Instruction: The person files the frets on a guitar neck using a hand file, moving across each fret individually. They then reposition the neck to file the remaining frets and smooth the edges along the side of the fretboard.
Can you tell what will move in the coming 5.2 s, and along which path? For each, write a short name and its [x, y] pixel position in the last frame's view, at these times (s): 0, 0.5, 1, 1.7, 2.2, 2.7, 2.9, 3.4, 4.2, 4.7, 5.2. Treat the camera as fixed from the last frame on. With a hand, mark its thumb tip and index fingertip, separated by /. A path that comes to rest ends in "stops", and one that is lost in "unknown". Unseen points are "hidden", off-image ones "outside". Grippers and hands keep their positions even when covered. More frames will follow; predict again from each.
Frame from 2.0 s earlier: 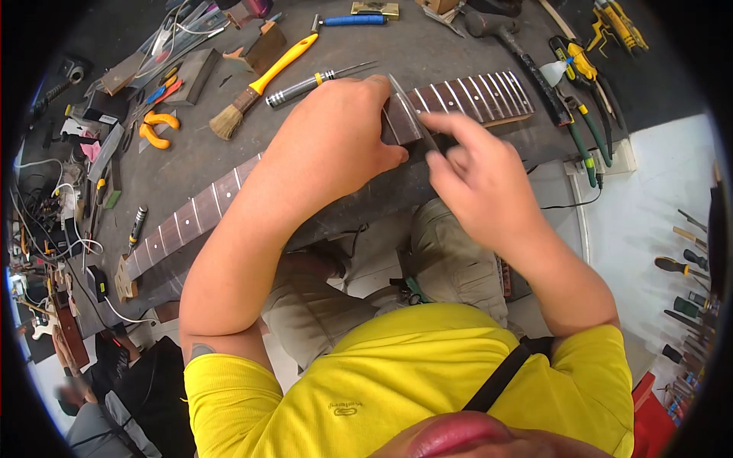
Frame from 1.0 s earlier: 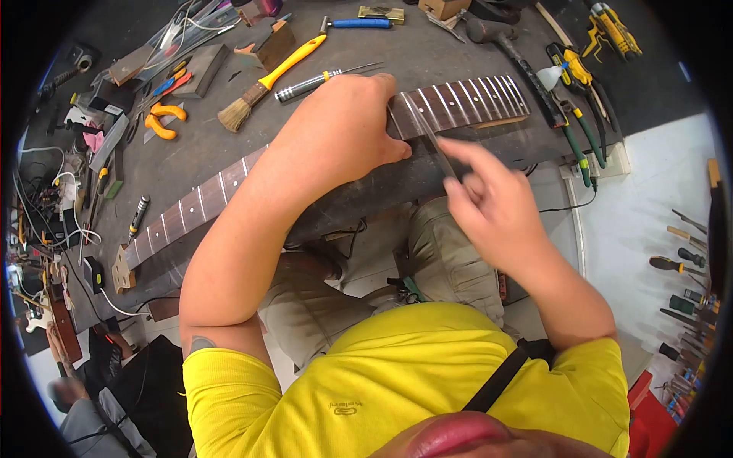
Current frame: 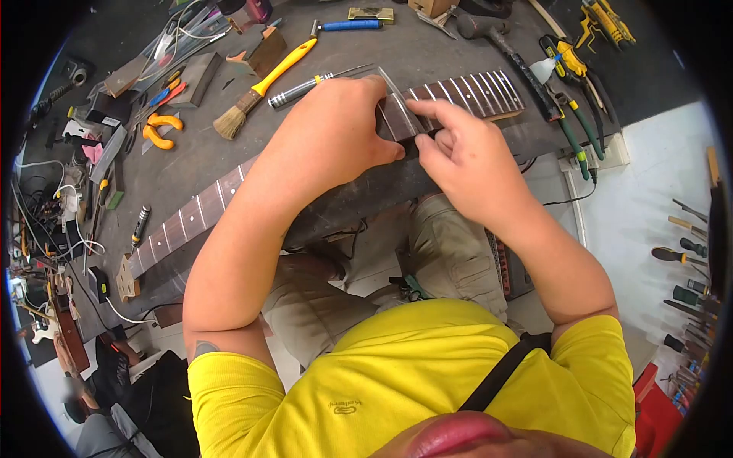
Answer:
metal hand file: [410, 114] [477, 164] [382, 194] [286, 270] [303, 238] [313, 240] [305, 205] [304, 198] [309, 221] [301, 191] [297, 202]
guitar neck with dark fretboard: [312, 137] [318, 140] [356, 140] [200, 221] [229, 215] [238, 211] stops
left hand: [390, 150]/[374, 102] [386, 140]/[371, 90] [390, 219]/[407, 206] [295, 294]/[304, 278] [304, 253]/[292, 233] [310, 261]/[308, 244] [306, 224]/[300, 210] [312, 229]/[306, 216] [317, 238]/[310, 237] [306, 222]/[302, 215] [299, 227]/[295, 214]
right hand: [425, 145]/[420, 116] [484, 210]/[483, 157] [402, 253]/[397, 198] [431, 164]/[439, 102] [376, 197]/[385, 127] [344, 205]/[342, 142] [332, 207]/[337, 144] stops

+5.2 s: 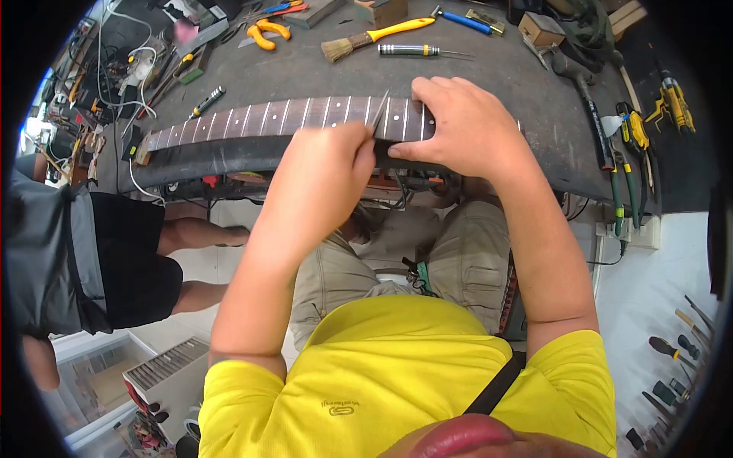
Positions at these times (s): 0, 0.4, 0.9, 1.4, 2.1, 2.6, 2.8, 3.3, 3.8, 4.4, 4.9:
metal hand file: [376, 121] [375, 111] [374, 147] [384, 111] [382, 126] [394, 154] [404, 111] [395, 154] [402, 111] [400, 128] [398, 132]
left hand: [368, 141]/[368, 132] [367, 132]/[365, 125] [372, 161]/[370, 152] [380, 147]/[379, 143] [378, 169]/[378, 156] [389, 181]/[389, 163] [398, 143]/[397, 133] [393, 173]/[393, 163] [393, 144]/[397, 132] [396, 159]/[399, 149] [394, 175]/[399, 162]
right hand: [402, 144]/[426, 102] [401, 145]/[425, 101] [402, 144]/[427, 103] [402, 144]/[426, 101] [401, 144]/[425, 101] [424, 151]/[449, 102] stops

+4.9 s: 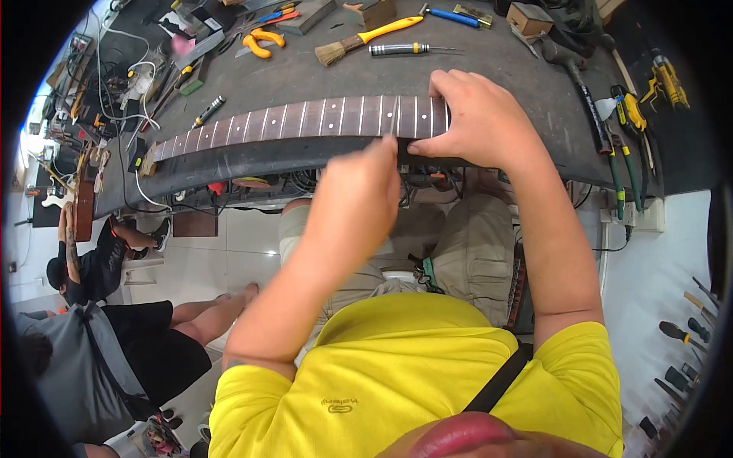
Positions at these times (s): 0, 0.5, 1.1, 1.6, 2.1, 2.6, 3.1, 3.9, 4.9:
metal hand file: [392, 128] [388, 166] [387, 179] [439, 153] [476, 154] [502, 154] [485, 138] [489, 139] [488, 146]
guitar neck with dark fretboard: [312, 118] [312, 118] [312, 117] [302, 123] [325, 111] [384, 98] [399, 94] [392, 98] [395, 98]
left hand: [391, 170]/[394, 157] [388, 188]/[386, 174] [389, 210]/[383, 178] [447, 176]/[451, 167] [397, 131]/[387, 84] [444, 123]/[433, 83] [434, 119]/[459, 76] [426, 117]/[460, 78] [427, 114]/[464, 74]
right hand: [421, 141]/[444, 98] [419, 142]/[443, 99] [422, 141]/[443, 99] [442, 203]/[446, 159] [477, 175]/[478, 129] [500, 175]/[508, 132] [485, 192]/[494, 143] [489, 190]/[496, 142] [488, 196]/[497, 145]

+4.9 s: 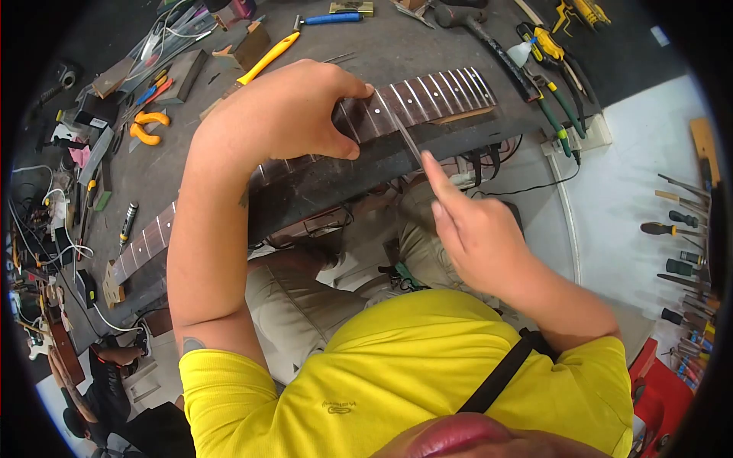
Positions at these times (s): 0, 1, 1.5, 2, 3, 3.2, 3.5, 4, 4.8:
metal hand file: [416, 152] [405, 122] [399, 115] [386, 100] [411, 144] [401, 119] [422, 170] [479, 102] [317, 219]
guitar neck with dark fretboard: [300, 144] [298, 143] [297, 145] [297, 146] [295, 146] [298, 146] [297, 149] [272, 158] [233, 214]
left hand: [339, 143]/[363, 82] [342, 141]/[365, 81] [341, 144]/[363, 85] [339, 139]/[365, 81] [341, 142]/[361, 84] [342, 140]/[365, 82] [339, 146]/[361, 87] [341, 157]/[332, 101] [323, 234]/[319, 224]
right hand: [434, 204]/[425, 147] [429, 175]/[414, 122] [424, 168]/[414, 125] [410, 150]/[402, 105] [429, 196]/[418, 146] [426, 179]/[416, 123] [450, 221]/[436, 166] [480, 135]/[463, 128] [319, 259]/[324, 242]

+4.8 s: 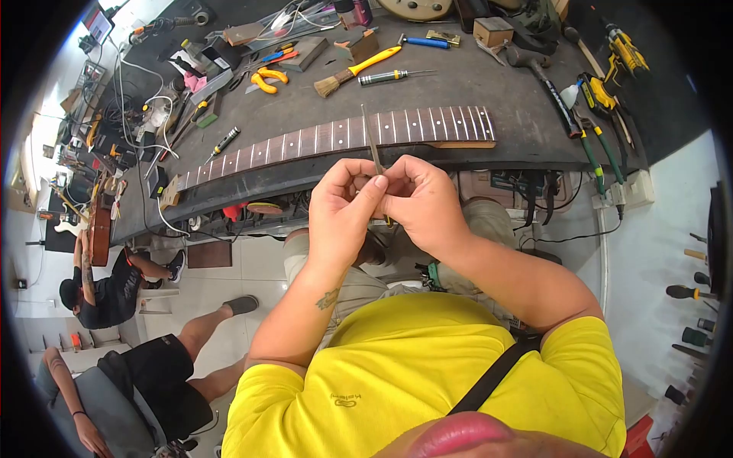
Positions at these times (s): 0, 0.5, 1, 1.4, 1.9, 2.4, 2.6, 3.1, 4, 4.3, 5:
metal hand file: [377, 164] [383, 162] [396, 148] [397, 162] [397, 127] [395, 140] [394, 124] [394, 143] [393, 115] [394, 148] [408, 126]
guitar neck with dark fretboard: [323, 139] [331, 137] [340, 136] stops
left hand: [378, 175]/[377, 168] [377, 169]/[381, 158] [396, 171]/[396, 160] [398, 184]/[397, 170] [395, 156]/[392, 158] [396, 162]/[397, 154] [393, 156]/[394, 150] [395, 159]/[396, 154] [388, 150]/[390, 141] [396, 172]/[396, 162] [412, 158]/[412, 140]
right hand: [369, 191]/[377, 184] [437, 142]/[445, 102] stops

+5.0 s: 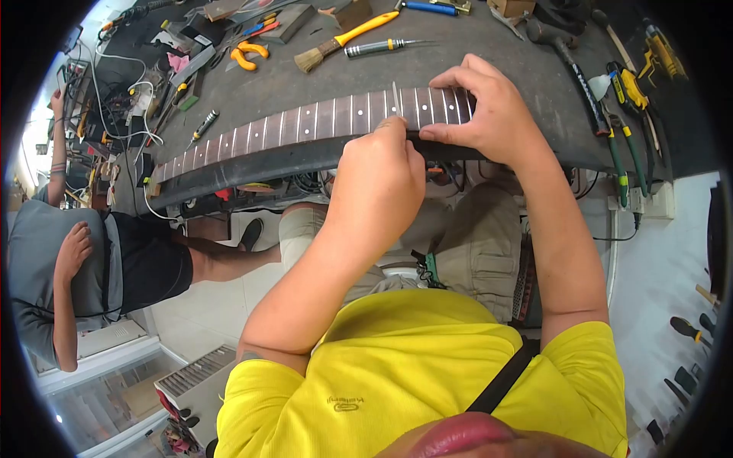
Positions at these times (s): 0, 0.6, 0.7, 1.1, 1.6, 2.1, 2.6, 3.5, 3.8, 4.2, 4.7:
metal hand file: [399, 110] [396, 127] [396, 95] [395, 102] [398, 143] [396, 91] [396, 125] [417, 170] [460, 166] [471, 140] [492, 144]
guitar neck with dark fretboard: [316, 121] [317, 121] [317, 120] [317, 120] [317, 120] [317, 121] [318, 121] [298, 126] [298, 126] [310, 116] [370, 99]
left hand: [402, 149]/[403, 126] [398, 156]/[400, 144] [396, 134]/[394, 126] [396, 141]/[396, 124] [396, 169]/[400, 148] [395, 133]/[396, 130] [396, 168]/[399, 147] [430, 190]/[437, 181] [374, 147]/[372, 119] [394, 121]/[385, 76] [443, 108]/[433, 66]
right hand: [430, 129]/[442, 82] [429, 129]/[441, 82] [429, 129]/[441, 82] [429, 130]/[441, 84] [429, 130]/[442, 82] [427, 132]/[440, 85] [429, 127]/[442, 81] [418, 224]/[432, 183] [458, 190]/[462, 165] [473, 154]/[476, 150] [493, 156]/[499, 144]

